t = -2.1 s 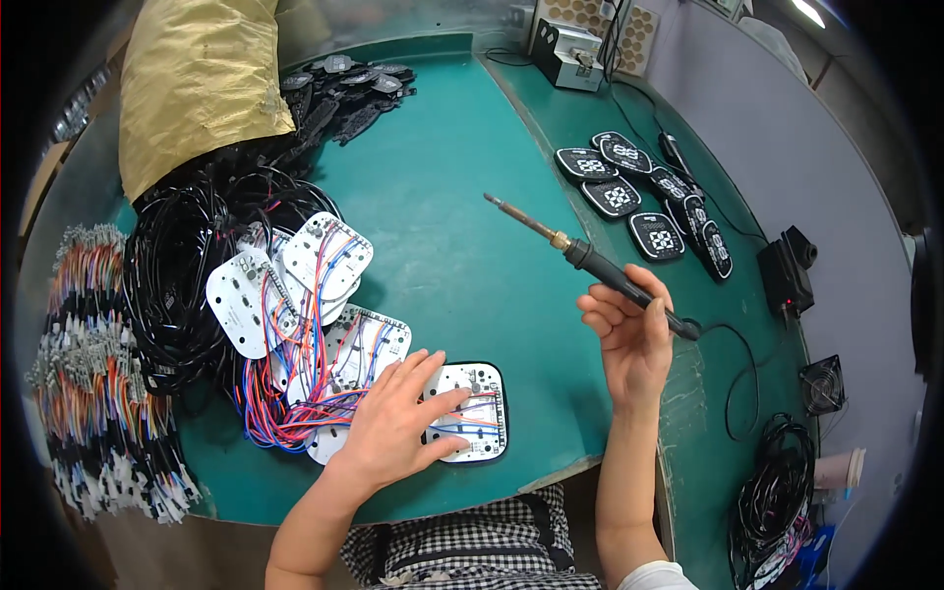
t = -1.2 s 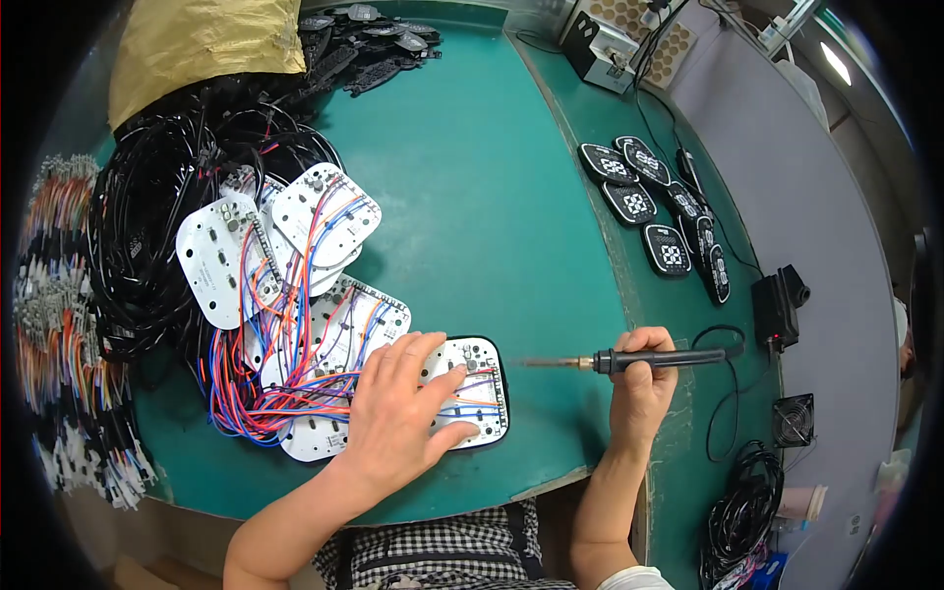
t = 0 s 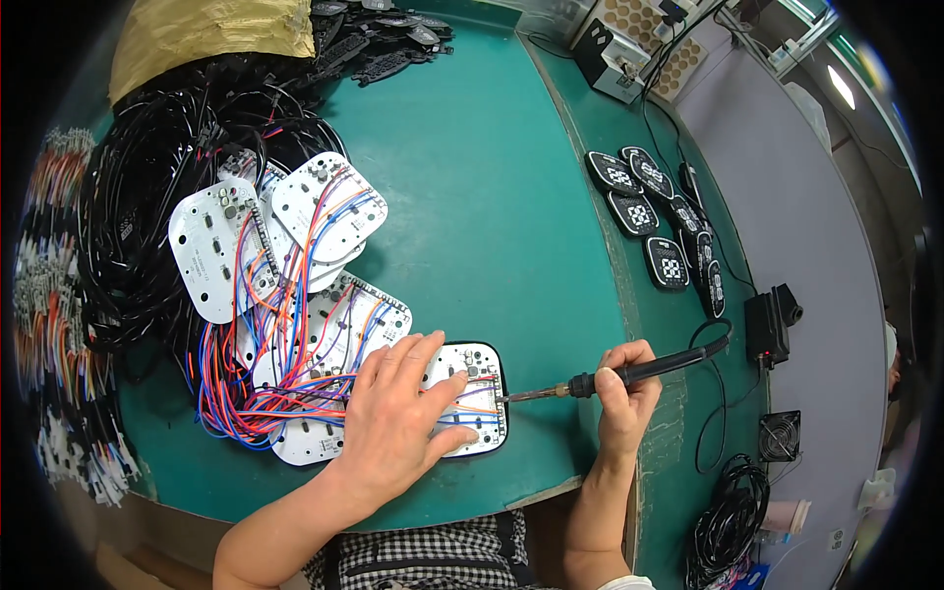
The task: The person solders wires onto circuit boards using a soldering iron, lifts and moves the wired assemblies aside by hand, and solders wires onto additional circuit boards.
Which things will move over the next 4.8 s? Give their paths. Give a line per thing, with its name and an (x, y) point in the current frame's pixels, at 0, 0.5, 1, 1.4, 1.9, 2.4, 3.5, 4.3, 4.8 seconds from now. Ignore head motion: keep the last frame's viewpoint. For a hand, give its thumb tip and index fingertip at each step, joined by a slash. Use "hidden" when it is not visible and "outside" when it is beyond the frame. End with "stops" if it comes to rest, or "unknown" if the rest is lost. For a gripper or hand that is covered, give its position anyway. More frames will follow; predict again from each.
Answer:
black-handled soldering iron: (592, 383) (591, 383) (604, 380) (615, 377) (552, 310) (546, 309) (557, 317) (566, 423) (562, 423)

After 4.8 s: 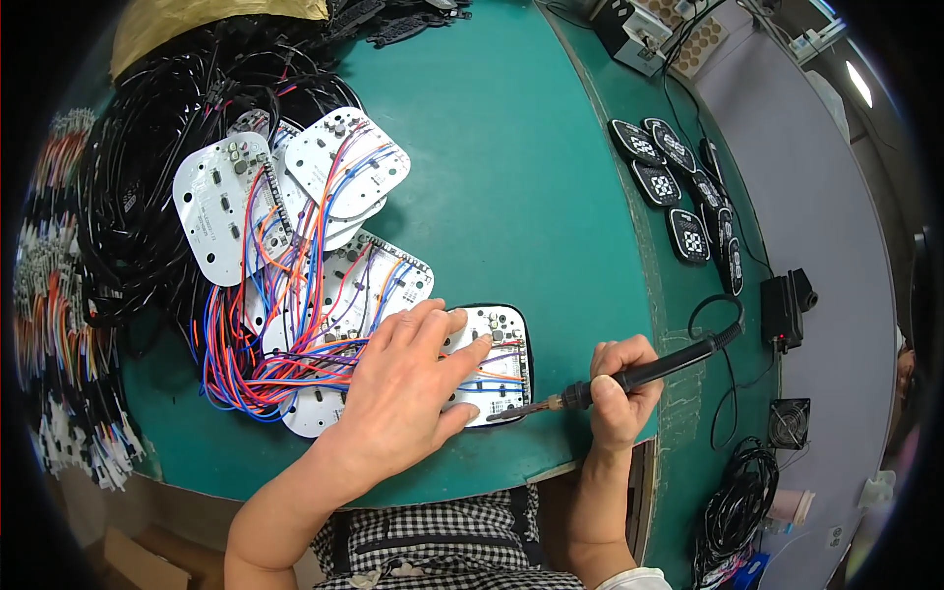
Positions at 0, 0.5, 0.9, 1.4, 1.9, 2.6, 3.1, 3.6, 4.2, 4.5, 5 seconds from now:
black-handled soldering iron: (588, 394) (585, 394) (585, 393) (611, 366) (587, 360) (586, 361) (585, 361) (585, 358) (613, 363) (612, 362) (609, 369)
left hand: (463, 409)/(487, 342) (461, 409)/(487, 344) (462, 408)/(487, 342) (466, 409)/(478, 360) (462, 408)/(456, 374) (464, 409)/(456, 376) unknown

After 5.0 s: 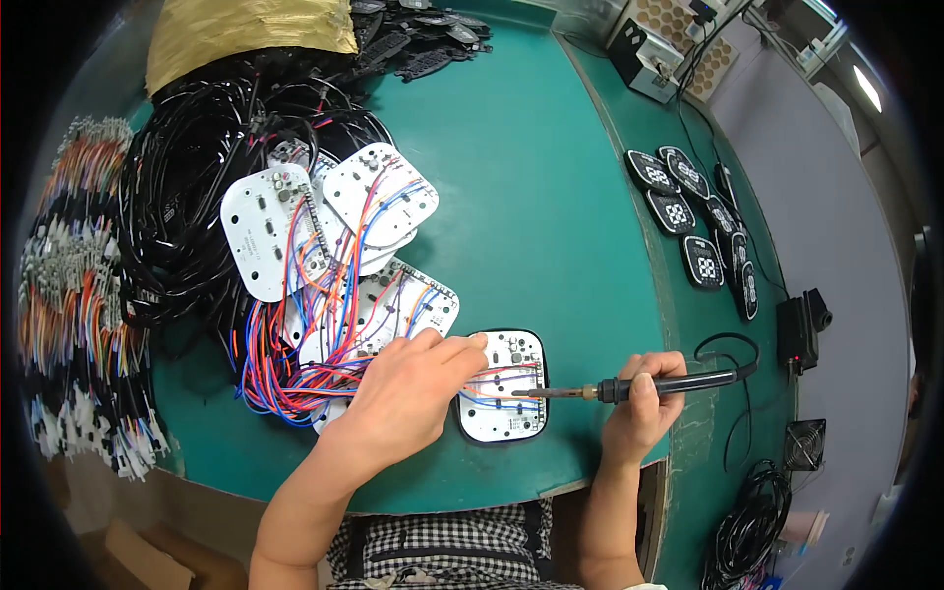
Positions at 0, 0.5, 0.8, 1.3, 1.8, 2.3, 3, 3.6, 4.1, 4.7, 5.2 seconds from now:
black-handled soldering iron: (619, 389) (610, 405) (604, 402) (597, 404) (569, 394) (567, 392) (568, 385) (566, 389) (602, 389) (710, 278) (707, 261)
left hand: (442, 384)/(473, 365) (455, 387)/(484, 355) (470, 389)/(493, 368) (468, 374)/(473, 367) (466, 373)/(467, 360) (467, 372)/(465, 360) (467, 373)/(465, 361) (468, 375)/(466, 363) (471, 372)/(470, 358) (447, 370)/(453, 356) (450, 375)/(456, 361)
right hand: (640, 375)/(645, 373) (630, 387)/(639, 383) (624, 388)/(633, 383) (617, 392)/(629, 387) (580, 384)/(600, 379) (573, 382)/(596, 375) (576, 374)/(595, 369) (576, 376)/(594, 373) (615, 376)/(631, 376) (704, 276)/(705, 267) (671, 281)/(697, 260)

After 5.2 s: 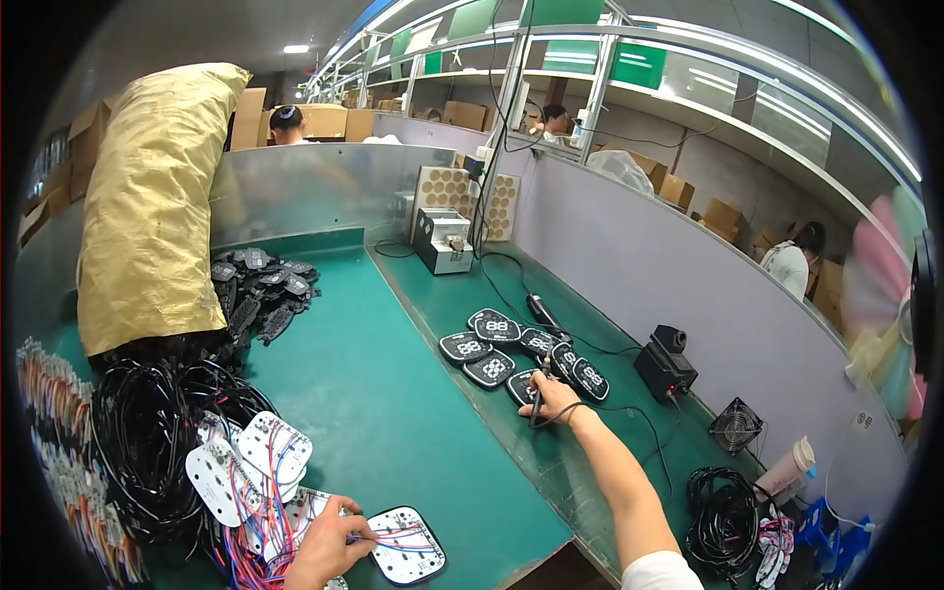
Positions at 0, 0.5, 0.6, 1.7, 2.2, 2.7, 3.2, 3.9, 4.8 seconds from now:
black-handled soldering iron: (541, 381) (550, 374) (539, 383) (489, 485) (483, 484) (445, 504) (448, 506) (450, 510) (439, 519)
wired white circuit board in black casing: (404, 544) (416, 539) (413, 540) (408, 539) (367, 541) outside outside stops
black plastic display casing: (527, 388) (516, 412) (498, 444) (461, 522) (453, 526) (408, 550) (405, 548) (405, 549) (398, 557)
white circuit board with colored wires: hidden hidden hidden (311, 578) (311, 578) (311, 578) (311, 578) (311, 578) (387, 566)
left hand: (373, 551)/(372, 541) (382, 540)/(379, 532) (379, 542)/(376, 534) (362, 519)/(366, 508) (310, 510)/(314, 501) (164, 561)/(171, 557) (192, 577)/(189, 563) outside/(319, 587) outside/(385, 588)
right hand: (519, 413)/(533, 385) (548, 384)/(543, 376) (528, 410)/(523, 403) (489, 507)/(477, 496) (486, 510)/(478, 501) (446, 534)/(445, 528) (445, 538)/(447, 528) (445, 544)/(446, 534) (432, 564)/(434, 545)

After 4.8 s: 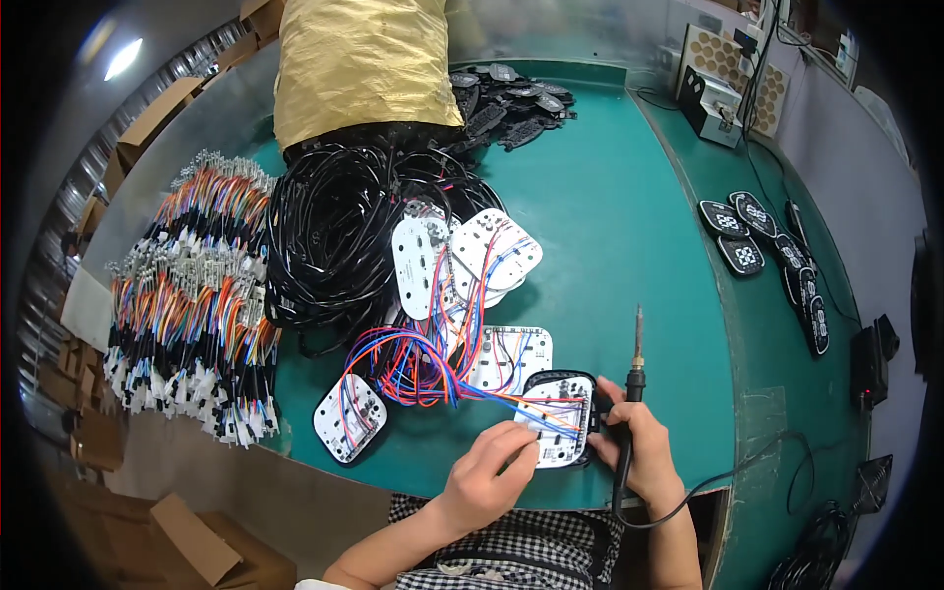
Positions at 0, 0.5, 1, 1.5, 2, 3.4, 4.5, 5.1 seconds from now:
black-handled soldering iron: (633, 392) (629, 392) (625, 352) (608, 281) (574, 286) (624, 450) (623, 450) (643, 451)
black plastic display casing: (572, 416) (569, 417) (560, 435) (560, 435) (560, 435) (560, 435) (571, 418) (563, 419)
white circuit board with colored wires: (555, 422) (541, 414) (545, 392) (519, 302) (521, 325) stops
white circuit board with colored wires: (513, 358) (513, 358) (513, 358) (513, 358) (508, 377) (569, 430) (567, 419) (561, 418)
left hand: (526, 458)/(536, 445) (521, 456)/(531, 439) (514, 430)/(520, 410) (512, 434)/(518, 418) (493, 390)/(502, 376) (519, 449)/(543, 434) (533, 427)/(548, 416) (541, 451)/(552, 419)
right hand: (593, 440)/(612, 420) (591, 441)/(611, 420) (568, 411)/(606, 387) (556, 350)/(583, 317) (544, 338)/(557, 307) (573, 479)/(595, 468) (572, 475)/(596, 465) (578, 488)/(614, 474)

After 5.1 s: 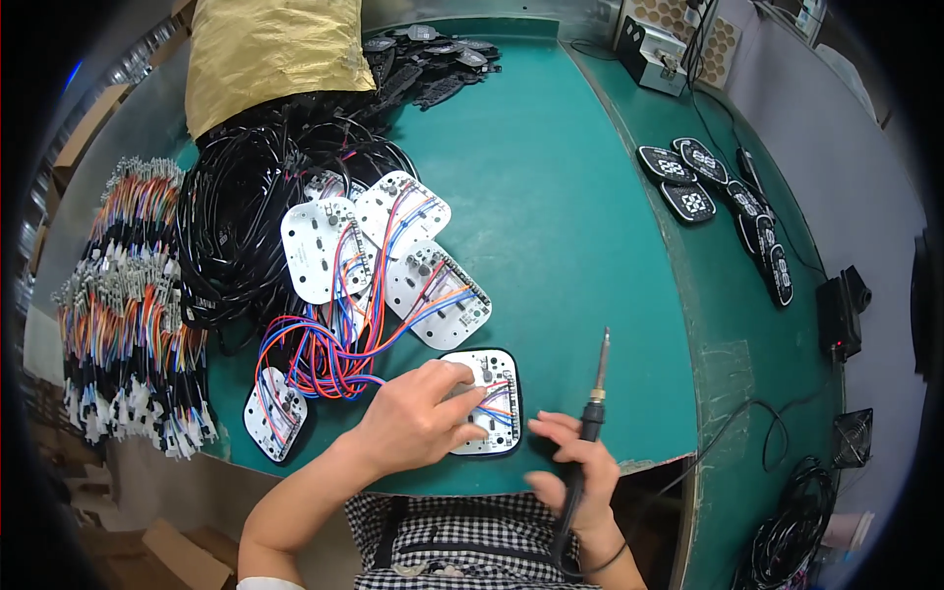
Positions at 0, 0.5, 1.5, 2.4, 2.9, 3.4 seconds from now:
black-handled soldering iron: (590, 425) (615, 342) (612, 379) (609, 379) (607, 379) (619, 375)
black plastic display casing: (481, 401) (459, 397) (441, 384) stops
white circuit board with colored wires: (475, 403) (464, 398) stops
right hand: (521, 471)/(559, 452) (683, 370)/(632, 333) (612, 369)/(633, 360) (607, 370)/(628, 360) (606, 369)/(626, 358) (624, 365)/(640, 356)

